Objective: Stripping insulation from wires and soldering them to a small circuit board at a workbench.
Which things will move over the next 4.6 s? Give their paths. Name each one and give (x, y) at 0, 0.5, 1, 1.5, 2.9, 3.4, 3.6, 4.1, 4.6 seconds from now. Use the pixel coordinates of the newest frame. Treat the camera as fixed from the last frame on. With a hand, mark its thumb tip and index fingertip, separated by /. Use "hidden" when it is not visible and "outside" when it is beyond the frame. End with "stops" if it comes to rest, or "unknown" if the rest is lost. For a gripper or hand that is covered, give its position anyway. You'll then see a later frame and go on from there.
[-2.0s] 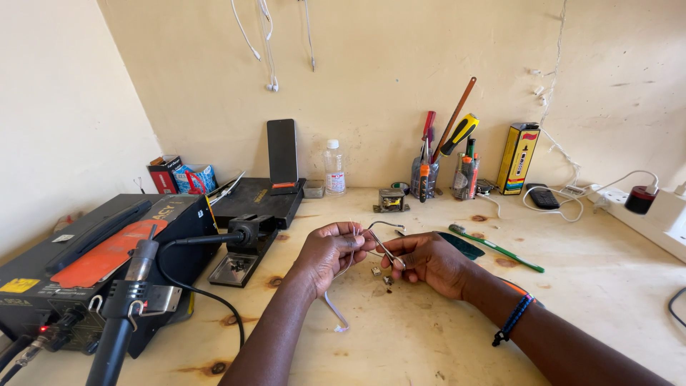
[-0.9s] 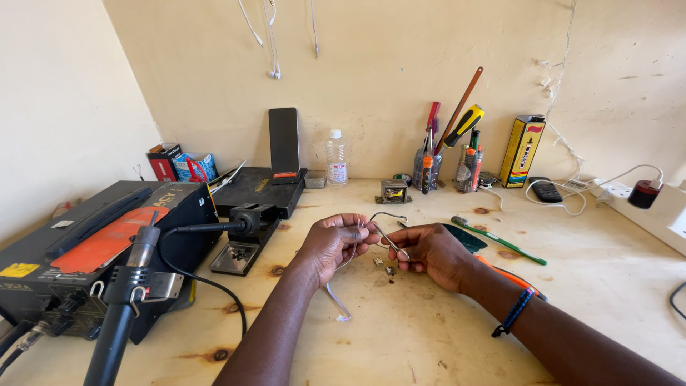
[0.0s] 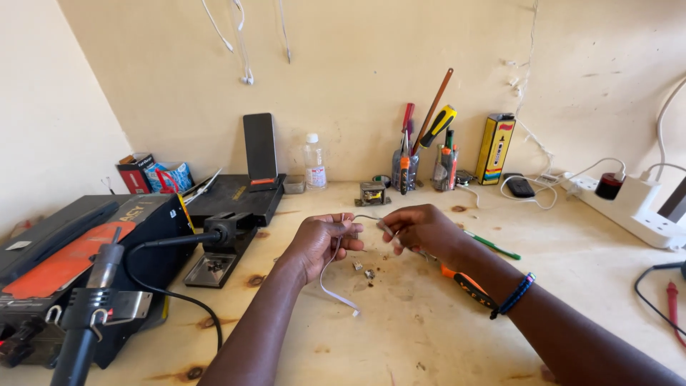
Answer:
small metal scissors: (390, 233) (393, 224) (425, 208) (430, 204) hidden hidden hidden (451, 230) (451, 230)
long white ribbon wire: (323, 282) (316, 282) (308, 290) (301, 294) (280, 296) (280, 296) (280, 296) (280, 296) (311, 246)
short grey wire piece: hidden hidden hidden hidden (294, 250) (292, 235) (292, 229) (290, 213) (318, 216)
left hand: (351, 223)/(353, 219) (352, 225)/(356, 222) (354, 236)/(353, 225) (347, 226)/(348, 222) (216, 197)/(262, 196) (306, 245)/(308, 246) (300, 242)/(303, 236) (287, 216)/(291, 211) (311, 215)/(316, 213)
right hand: (398, 246)/(382, 228) (405, 234)/(391, 226) (435, 215)/(416, 201) (445, 217)/(432, 205) (449, 207)/(441, 198) (403, 221)/(394, 219) (396, 228)/(388, 229) (324, 267)/(322, 265) (337, 235)/(338, 237)

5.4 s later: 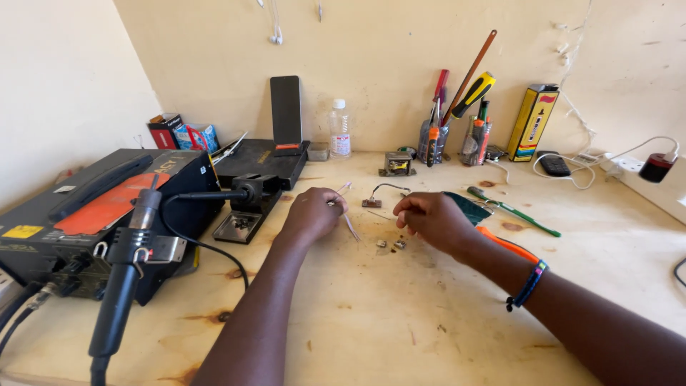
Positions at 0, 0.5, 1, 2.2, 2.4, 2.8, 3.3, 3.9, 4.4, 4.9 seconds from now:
short grey wire piece: (344, 185) (345, 185) (371, 203) hidden hidden hidden hidden hidden hidden hidden
left hand: (341, 208)/(347, 209) (342, 170)/(345, 182) (369, 206)/(369, 207) (357, 222)/(354, 222) (358, 223)/(351, 225) (350, 224)/(349, 224) (353, 227)/(355, 226) (363, 235)/(362, 234) (346, 235)/(353, 242) (360, 247)/(363, 232)
right hand: (403, 217)/(397, 215) (376, 245)/(381, 236) (384, 219)/(379, 207) (370, 235)/(372, 232) (382, 221)/(379, 222) (392, 216)/(387, 215) (379, 230)/(373, 224) (370, 229)/(377, 231) (365, 239)/(372, 234) (368, 233)/(375, 234)

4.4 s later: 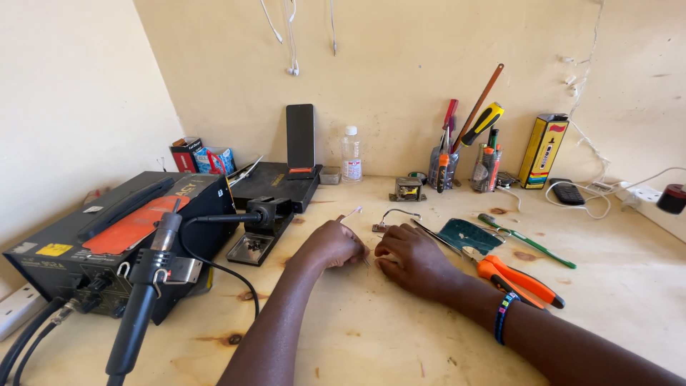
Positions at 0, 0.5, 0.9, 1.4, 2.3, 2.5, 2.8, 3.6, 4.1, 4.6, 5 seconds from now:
green and brown sandpaper piece: (469, 237) (469, 237) (469, 237) (469, 237) (469, 237) (469, 237) (469, 237) (469, 237) (469, 237) (466, 231) (429, 178)
left hand: (357, 256)/(364, 264) (371, 269)/(374, 254) (363, 269)/(368, 252) (368, 256)/(368, 248) (370, 265)/(370, 251) (368, 265)/(368, 252) (369, 264)/(373, 253) (368, 240)/(362, 234) (361, 225)/(358, 234) (362, 217)/(358, 224) (336, 205)/(342, 205)
right hand: (376, 261)/(383, 256) (379, 255)/(385, 256) (389, 249)/(384, 251) (377, 269)/(377, 261) (372, 264)/(374, 263) (372, 263)/(374, 261) (373, 260)/(375, 257) (407, 237)/(399, 232) (464, 183)/(461, 176) (475, 225)/(471, 216) (447, 179)/(452, 173)

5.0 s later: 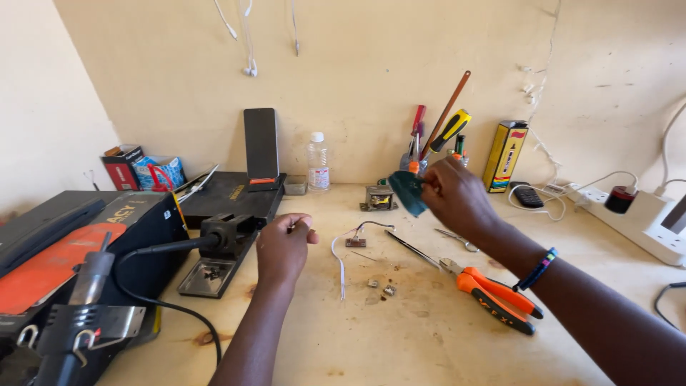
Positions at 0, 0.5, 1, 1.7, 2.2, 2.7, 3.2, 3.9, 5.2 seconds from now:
green and brown sandpaper piece: (408, 192) (312, 216) (299, 269) (297, 259) (304, 260) (305, 272) (310, 271) (312, 272) (308, 276)
black soldering iron: (184, 244) (184, 244) (184, 244) (155, 237) (262, 148) (344, 217) (341, 213) (345, 212) (375, 181)
left hand: (307, 222)/(313, 221) (308, 208)/(305, 221) (290, 249)/(300, 255) (297, 250)/(291, 250) (298, 247)/(294, 247) (298, 263)/(300, 267) (296, 265)/(299, 257) (298, 269)/(300, 256) (294, 272)/(299, 257)
right hand: (422, 189)/(427, 182) (335, 224)/(337, 222) (327, 267)/(320, 269) (161, 253)/(172, 244) (249, 148)/(250, 144) (342, 191)/(341, 202) (331, 224)/(330, 217) (328, 224)/(332, 221) (360, 189)/(362, 196)

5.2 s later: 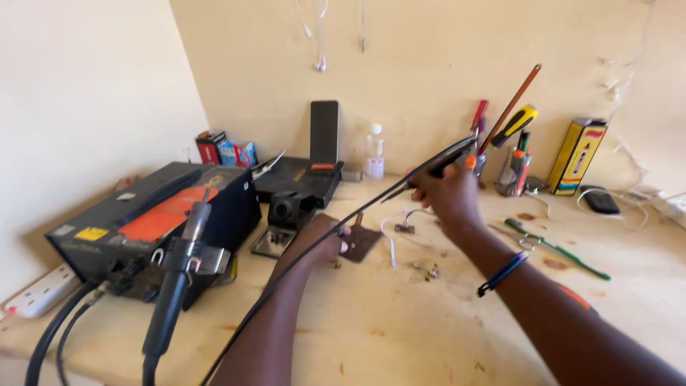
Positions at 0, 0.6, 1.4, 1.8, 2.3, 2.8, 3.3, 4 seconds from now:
long white ribbon wire: (388, 236) (393, 244) (396, 239) (394, 224) (388, 227) (381, 226) (372, 221) (380, 228)
green and brown sandpaper piece: (361, 242) (410, 230) stops
black soldering iron: (429, 168) (483, 217) (470, 227) (475, 223) (469, 221) (466, 225) (496, 206) (439, 222)
left hand: (346, 248)/(351, 236) (392, 234)/(396, 238) (400, 250)/(398, 254) (406, 254)/(410, 260) (390, 250)/(393, 254) (379, 239)/(378, 241) (366, 230)/(370, 239) (383, 230)/(384, 236)
right hand: (413, 176)/(415, 182) (481, 196)/(477, 224) (470, 206)/(463, 221) (477, 203)/(472, 217) (443, 223)/(452, 217) (439, 224)/(449, 219) (474, 199)/(482, 193) (414, 234)/(420, 216)

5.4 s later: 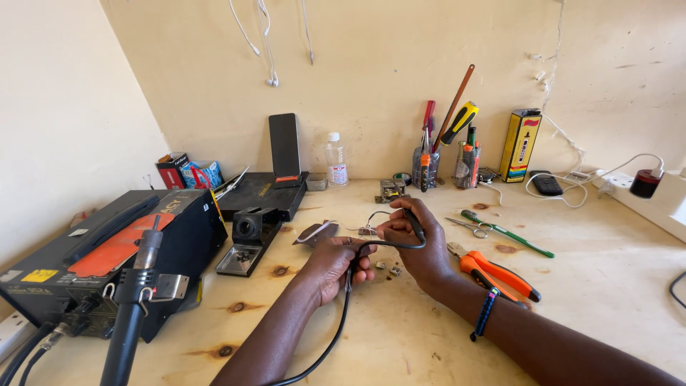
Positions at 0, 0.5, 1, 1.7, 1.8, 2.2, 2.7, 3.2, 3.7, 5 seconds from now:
long white ribbon wire: (318, 231) (335, 285) (313, 284) (339, 260) (342, 256) (354, 245) (365, 240) stops
black soldering iron: (411, 219) (409, 222) (408, 222) (446, 204) (440, 212) (423, 220) (432, 227) (435, 233) stops
left hand: (371, 249)/(370, 250) (365, 254)/(362, 253) (358, 245)/(349, 247) (356, 256)/(364, 243) (359, 257)/(367, 243) (353, 252)/(359, 242) (363, 252)/(363, 248) stops
right hand: (380, 231)/(392, 204) (379, 235)/(391, 208) (378, 236)/(392, 214) (433, 193)/(424, 190) (424, 207)/(422, 199) (407, 224)/(407, 215) (426, 212)/(420, 224) (413, 233)/(422, 230) (414, 232)/(419, 236) (409, 238)/(412, 235)

